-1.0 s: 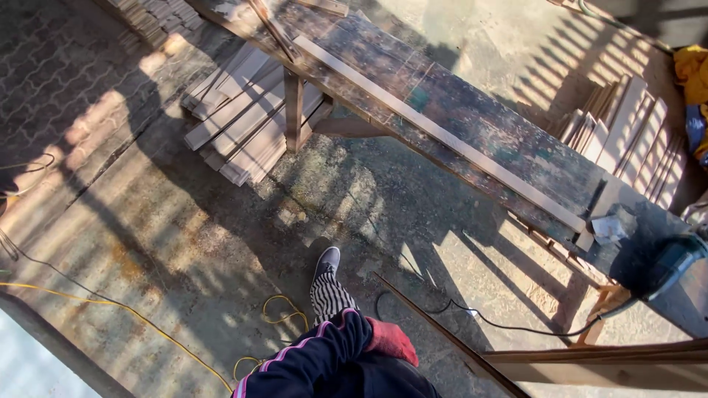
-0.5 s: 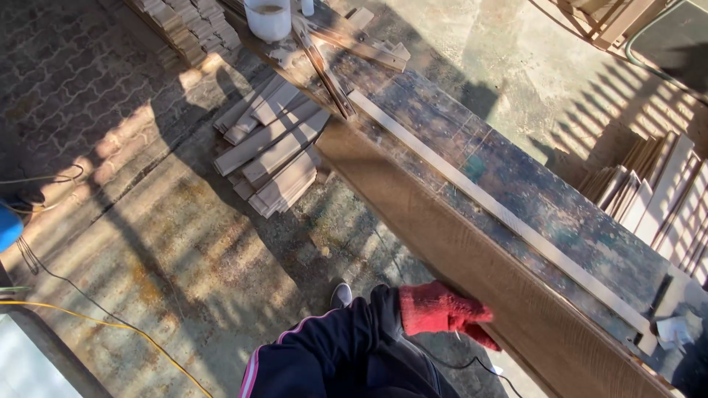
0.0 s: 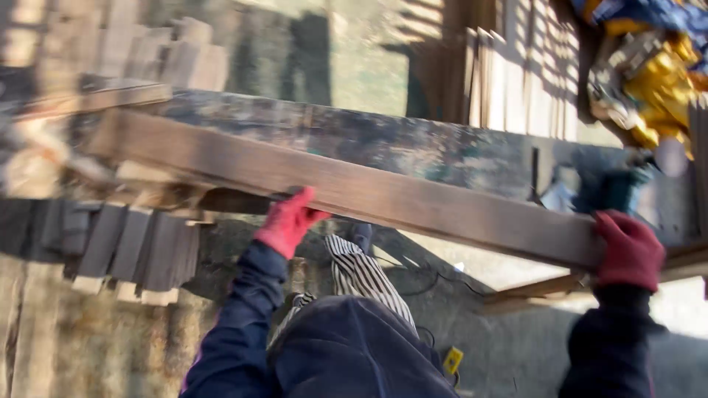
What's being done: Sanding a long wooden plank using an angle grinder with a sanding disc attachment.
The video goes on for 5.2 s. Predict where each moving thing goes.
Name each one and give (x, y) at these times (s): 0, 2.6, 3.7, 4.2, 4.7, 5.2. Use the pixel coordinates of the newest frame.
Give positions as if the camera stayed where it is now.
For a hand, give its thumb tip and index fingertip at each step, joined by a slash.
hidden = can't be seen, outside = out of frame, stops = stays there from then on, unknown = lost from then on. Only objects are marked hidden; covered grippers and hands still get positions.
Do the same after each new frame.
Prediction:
long brown wooden plank: (354, 192) (330, 159) stops
teal angle grinder with sanding disc: (617, 190) hidden (312, 200) (335, 187) (281, 209) (297, 236)
left hand: (312, 187)/(312, 189) (306, 216)/(285, 208) (194, 182)/(218, 170) (234, 163)/(249, 162) (179, 163)/(195, 161) (195, 178)/(212, 180)
right hand: (579, 202)/(592, 202) (530, 189)/(536, 193) (211, 233)/(224, 202) (217, 208)/(244, 191) (163, 201)/(191, 187) (169, 212)/(200, 200)

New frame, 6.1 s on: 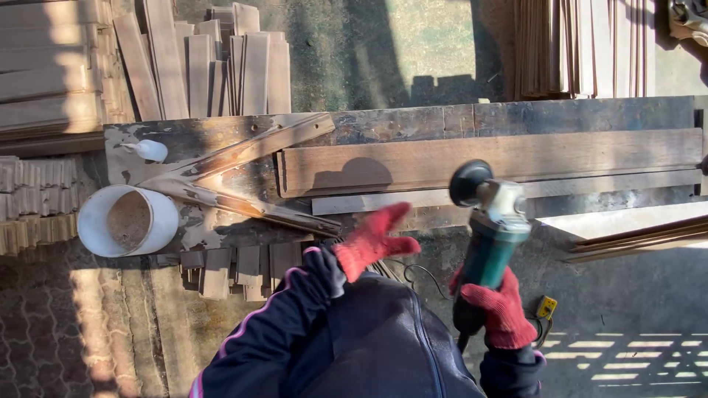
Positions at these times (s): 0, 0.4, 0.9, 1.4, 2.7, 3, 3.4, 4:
teal angle grinder with sanding disc: (489, 249) (456, 207) (483, 194) (476, 197) (384, 197) (371, 200) (354, 200) (340, 204)
left hand: (406, 237)/(408, 205) (478, 220)/(466, 208) (504, 205)/(492, 195) (496, 209)/(486, 199) (405, 205)/(403, 193) (392, 207)/(391, 193) (375, 208)/(375, 195) (358, 210)/(362, 197)
right hand: (467, 294)/(466, 269) (435, 271)/(450, 249) (460, 250)/(478, 240) (453, 248)/(470, 238) (375, 256)/(394, 236) (361, 261)/(381, 238) (343, 263)/(365, 236) (338, 268)/(359, 230)

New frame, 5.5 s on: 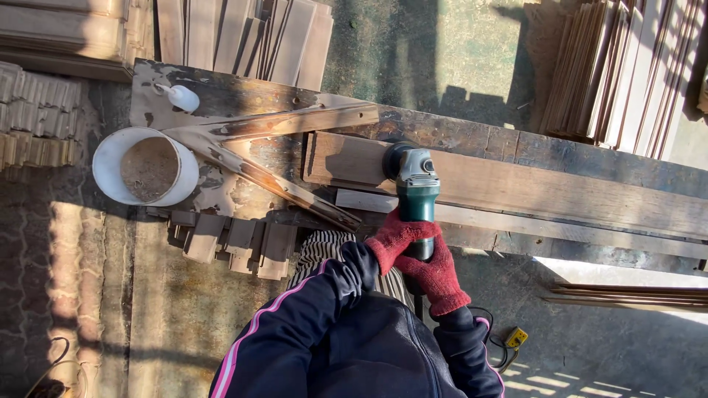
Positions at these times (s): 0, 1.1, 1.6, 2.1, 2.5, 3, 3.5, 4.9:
long brown wooden plank: (503, 189) (503, 189) (503, 189) (503, 189) (503, 189) (503, 189) (503, 189) (470, 214)
teal angle grinder with sanding disc: (417, 202) (415, 206) (354, 193) (391, 191) (357, 185) (495, 204) (476, 205) (443, 247)
left hand: (443, 227)/(428, 211) (442, 230)/(430, 222) (392, 206)/(378, 197) (416, 212)/(405, 202) (385, 206)/(379, 195) (517, 227)/(500, 209) (500, 230)/(484, 215) (457, 273)/(452, 242)
right hand: (390, 258)/(412, 237) (390, 261)/(411, 237) (346, 257)/(366, 221) (368, 253)/(390, 231) (346, 251)/(368, 221) (461, 253)/(478, 245) (446, 259)/(464, 246) (475, 215)/(506, 185)

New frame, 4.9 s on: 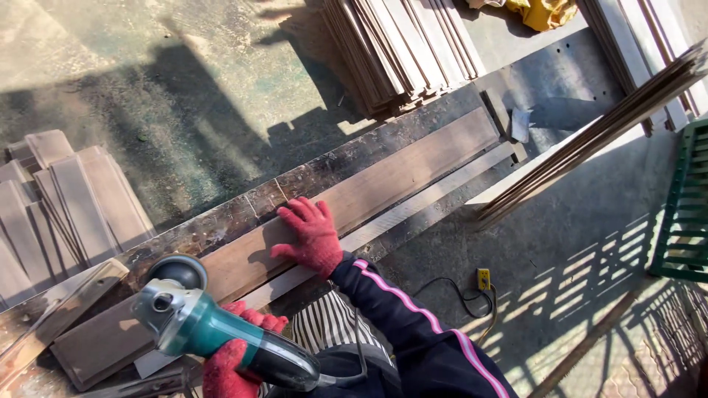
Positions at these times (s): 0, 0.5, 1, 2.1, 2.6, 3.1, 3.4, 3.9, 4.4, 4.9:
long brown wooden plank: (293, 238) (300, 216) stops
teal angle grinder with sanding disc: (216, 332) (243, 291) (234, 303) (210, 309) (111, 344) (155, 314) (247, 277) (196, 294) (100, 341) (244, 267)
left hand: (237, 350)/(237, 310) (270, 314)/(270, 273) (257, 320)/(259, 284) (214, 342)/(221, 312) (125, 364)/(138, 337) (177, 323)/(182, 302) (261, 295)/(260, 274) (216, 307)/(216, 285) (125, 352)/(134, 332) (266, 283)/(259, 263)

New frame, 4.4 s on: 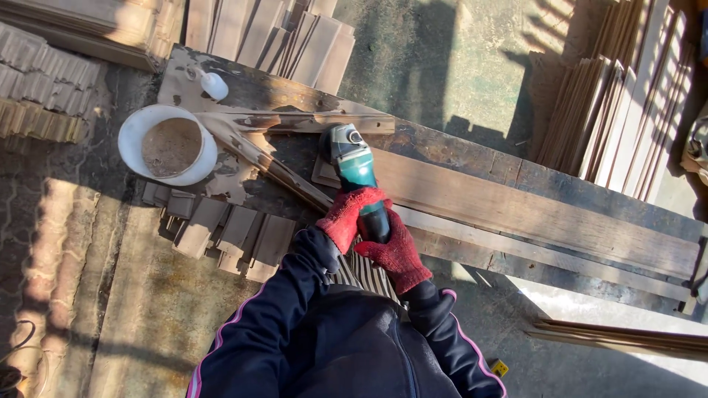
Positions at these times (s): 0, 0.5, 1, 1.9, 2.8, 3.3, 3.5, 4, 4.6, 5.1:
teal angle grinder with sanding disc: (358, 177) (477, 209) (494, 220) (366, 200) (403, 206) (389, 206) (441, 226) (425, 228) (471, 235) (443, 226)
left hand: (385, 198)/(381, 189) (502, 232)/(485, 215) (524, 243)/(503, 226) (410, 214)/(388, 204) (426, 229)/(421, 221) (413, 231)/(401, 213) (464, 249)/(450, 229) (453, 253)/(438, 235) (496, 260)/(483, 242) (466, 245)/(452, 233)
right hand: (353, 246)/(377, 213) (450, 268)/(468, 252) (467, 277)/(485, 266) (358, 266)/(382, 230) (390, 273)/(411, 247) (379, 275)/(402, 245) (418, 286)/(439, 270) (403, 290)/(423, 268) (445, 292)/(462, 278) (423, 287)/(443, 273)

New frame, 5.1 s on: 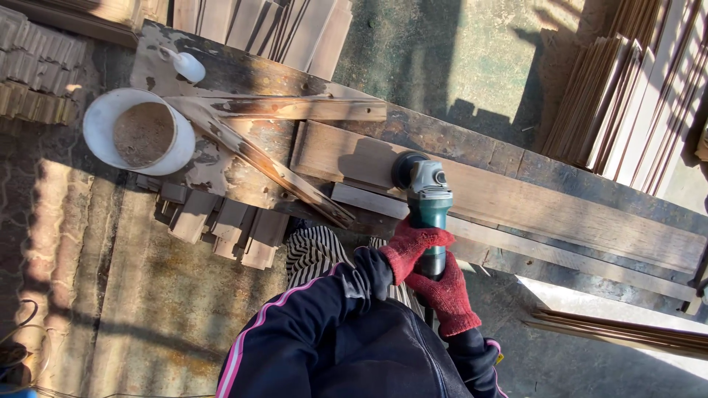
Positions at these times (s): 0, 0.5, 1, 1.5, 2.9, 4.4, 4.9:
teal angle grinder with sanding disc: (429, 213) (351, 197) (334, 184) (457, 215) (378, 184) (492, 214) (445, 210)
left hand: (450, 235)/(438, 221) (370, 221)/(369, 211) (364, 206)/(356, 197) (474, 237)/(462, 220) (399, 207)/(393, 196) (508, 237)/(494, 221) (458, 232)/(449, 217)
right hand: (404, 276)/(428, 262) (321, 262)/(353, 239) (313, 249)/(349, 221) (416, 266)/(438, 262) (339, 244)/(370, 229) (447, 259)/(464, 261) (403, 261)/(427, 257)

